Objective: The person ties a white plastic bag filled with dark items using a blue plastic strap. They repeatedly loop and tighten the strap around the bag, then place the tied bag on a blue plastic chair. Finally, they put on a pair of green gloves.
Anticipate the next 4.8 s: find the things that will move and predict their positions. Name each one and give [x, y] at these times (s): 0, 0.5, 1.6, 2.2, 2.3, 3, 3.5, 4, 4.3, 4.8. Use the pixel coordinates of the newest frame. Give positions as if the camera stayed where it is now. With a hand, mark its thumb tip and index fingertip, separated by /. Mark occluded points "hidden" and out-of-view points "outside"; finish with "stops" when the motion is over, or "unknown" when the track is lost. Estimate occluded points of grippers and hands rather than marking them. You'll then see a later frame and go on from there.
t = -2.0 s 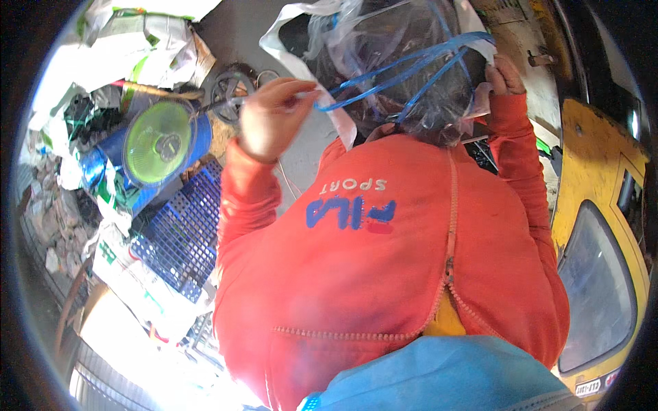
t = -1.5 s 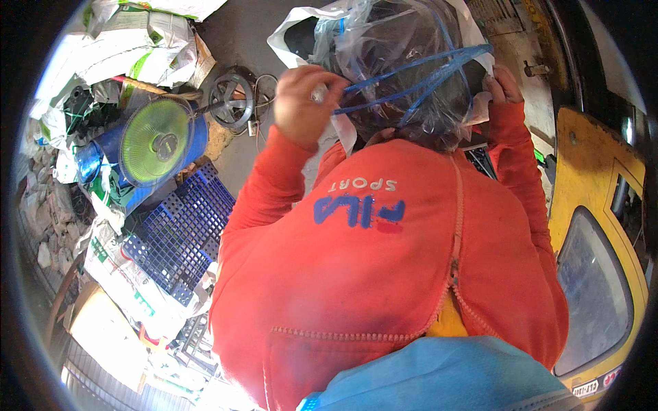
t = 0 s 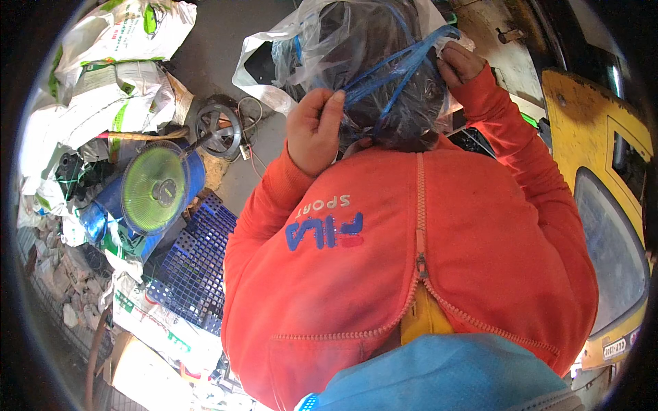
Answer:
white sack filled with dark items: [355, 67] [346, 73] [351, 66] [346, 68] [347, 48] [325, 46] [340, 38] [342, 43] [341, 45] [356, 76]
blue plastic strap: [396, 64] [360, 70] [348, 53] [400, 48] [414, 44] [418, 43] [418, 39] [416, 45] [409, 43] [225, 95]
left hand: [339, 95]/[340, 111] [282, 117]/[291, 132] [282, 106]/[290, 121] [361, 93]/[359, 86] [382, 77]/[380, 65] [384, 57]/[379, 51] [394, 60]/[381, 60] [399, 75]/[382, 81] [385, 73]/[375, 82] [187, 136]/[227, 186]
right hand: [443, 63]/[446, 61] [426, 73]/[415, 64] [447, 61]/[447, 47] [437, 54]/[441, 45] [440, 55]/[444, 46] [412, 85]/[400, 70] [419, 88]/[404, 76] [426, 81]/[412, 71] [424, 77]/[414, 68] [445, 72]/[446, 21]

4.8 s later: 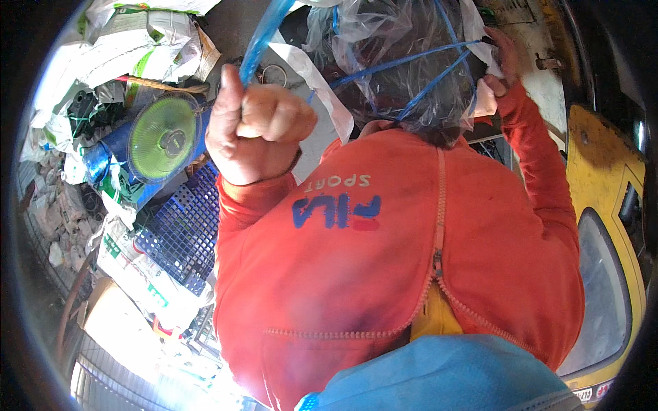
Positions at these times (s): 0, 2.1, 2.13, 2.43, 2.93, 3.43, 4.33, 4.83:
white sack filled with dark items: [391, 62] [419, 78] [421, 78] [422, 85] [449, 97] [438, 83] [438, 44] [436, 44]
blue plastic strap: [262, 43] [475, 43] [485, 44] [486, 49] [505, 47] [485, 39] [489, 54] [494, 51]
dark cutting tool: hidden hidden hidden hidden hidden [538, 164] [499, 90] [503, 103]
left hand: [215, 74]/[242, 135] [446, 44]/[437, 51] [456, 48]/[446, 52] [481, 68]/[462, 54] [499, 82]/[466, 56] [474, 65]/[454, 54] [482, 81]/[456, 70] [485, 77]/[458, 66]
right hand: [479, 78]/[490, 31] [495, 66]/[507, 57] [495, 71]/[504, 61] [496, 64]/[500, 54] [528, 153]/[530, 152] [530, 152]/[530, 153] [488, 92]/[483, 73] [498, 106]/[496, 90]

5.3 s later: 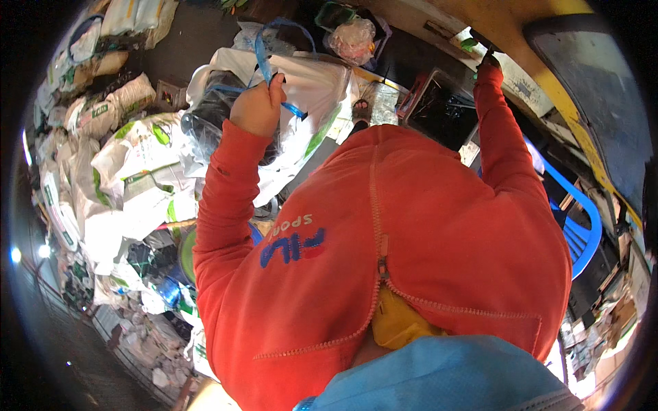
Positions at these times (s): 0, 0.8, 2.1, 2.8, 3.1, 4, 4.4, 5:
white sack filled with dark items: [283, 108] [237, 142] [250, 128] [247, 122] [249, 119] [248, 114] [232, 105] [244, 101]
blue plastic strap: [263, 57] [262, 108] [214, 107] [209, 94] [214, 87] [257, 92] [267, 84] [295, 81]
dark cutting tool: [487, 54] [466, 51] stops
left hand: [282, 78]/[276, 98] [227, 163]/[239, 162] [201, 195]/[215, 198] [199, 166]/[212, 169] [206, 151]/[219, 158] [230, 121]/[238, 132] [270, 98]/[267, 99] [271, 99]/[268, 103]
right hand: [483, 56]/[486, 56] [326, 25]/[331, 25] [291, 64]/[289, 68] [287, 75]/[286, 81] [281, 74]/[280, 81] [348, 10]/[355, 5] [273, 43]/[271, 35] [333, 53]/[334, 49]

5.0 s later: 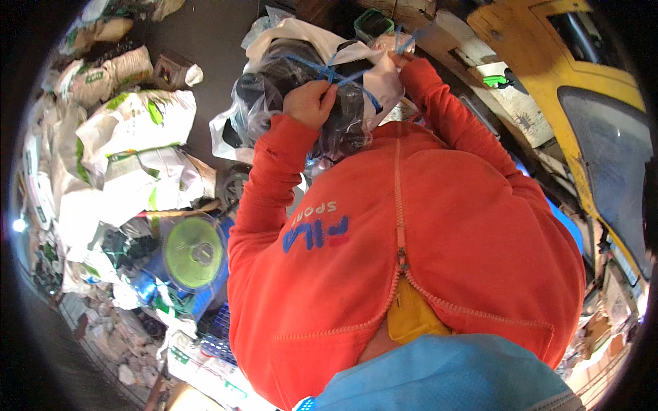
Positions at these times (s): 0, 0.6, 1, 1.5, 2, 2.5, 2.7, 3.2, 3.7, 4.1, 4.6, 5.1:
white sack filled with dark items: [314, 82] [319, 84] [320, 84] [314, 80] [282, 76] [278, 93] [276, 100] [274, 106] [316, 108] [297, 118] [301, 94] [297, 159]
blue plastic strap: [352, 77] [357, 76] [346, 81] [349, 82] [330, 56] [345, 87] [324, 71] [301, 56] [280, 110] [256, 130] [264, 136] [255, 151]
dark cutting tool: [500, 84] [500, 84] [500, 84] [500, 84] [500, 84] [500, 84] [500, 84] [500, 84] [500, 84] [504, 83] [274, 158] hidden
left hand: [336, 88]/[326, 92] [330, 91]/[319, 98] [332, 91]/[321, 98] [334, 93]/[325, 98] [341, 91]/[332, 91] [350, 124]/[333, 83] [351, 122]/[334, 84] [317, 67]/[333, 74] [176, 170]/[188, 173] [185, 177]/[191, 180] [220, 136]/[218, 141] [224, 140]/[228, 142]
right hand: [390, 60]/[386, 56] [481, 23]/[492, 21] [395, 69]/[391, 67] [400, 35]/[395, 46] [327, 60]/[336, 78] [360, 64]/[356, 64] [336, 82]/[325, 73] [235, 36]/[259, 40] [474, 97]/[477, 101] [491, 103]/[497, 94] [325, 128]/[306, 122] [237, 139]/[231, 133]

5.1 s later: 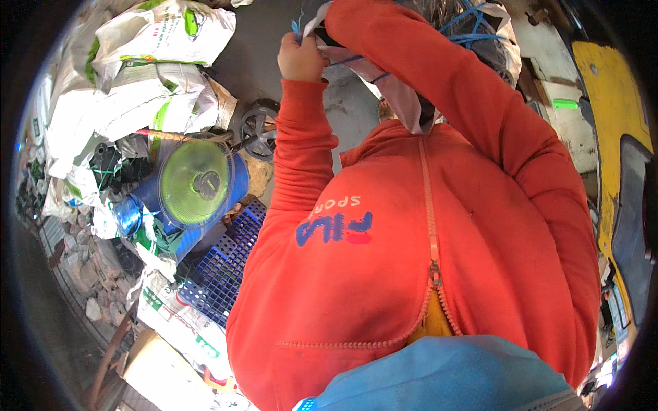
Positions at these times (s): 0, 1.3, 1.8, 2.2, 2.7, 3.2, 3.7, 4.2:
white sack filled with dark items: [396, 87] [393, 87] [402, 39] [436, 49] [425, 93] [395, 48] [379, 51] [364, 47]
blue plastic strap: [344, 61] [333, 58] [353, 56] [389, 63] [364, 46] outside [416, 66] [418, 67]
left hand: [310, 34]/[311, 40] [303, 28]/[302, 34] [248, 62]/[257, 60] [248, 87]/[260, 75] [283, 7]/outside [341, 43]/[340, 48] [345, 39]/[347, 39] [350, 43]/[348, 39]
right hand: [325, 41]/[316, 33] [337, 41]/[332, 29] [561, 115]/[558, 121] [580, 110]/[574, 106] [381, 48]/[369, 36] [355, 27]/[370, 12] [341, 24]/[358, 14] [336, 30]/[355, 22]

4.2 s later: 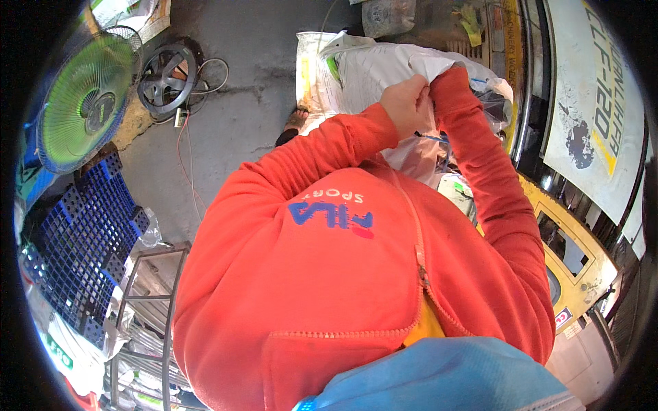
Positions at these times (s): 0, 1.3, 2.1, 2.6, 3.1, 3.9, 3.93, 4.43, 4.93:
white sack filled with dark items: [416, 98] [415, 106] [420, 110] [441, 118] [443, 120] [469, 113] [469, 111] [459, 125] [454, 125]
blue plastic strap: [432, 138] [430, 140] [410, 61] [443, 106] [427, 94] [430, 64] [427, 59] [424, 69] [431, 57]
left hand: [426, 95]/[425, 89] [400, 65]/[404, 71] [400, 62]/[406, 67] [399, 50]/[401, 53] [417, 51]/[419, 54] [434, 55]/[436, 61] [427, 49]/[430, 56] [434, 48]/[441, 54] [420, 83]/[422, 80]
right hand: [403, 62]/[411, 67] [407, 63]/[407, 58] [432, 83]/[439, 74] [471, 141]/[477, 136] [448, 124]/[448, 117] [452, 122]/[454, 108] [447, 119]/[450, 103] [418, 82]/[421, 79] [432, 78]/[433, 74]

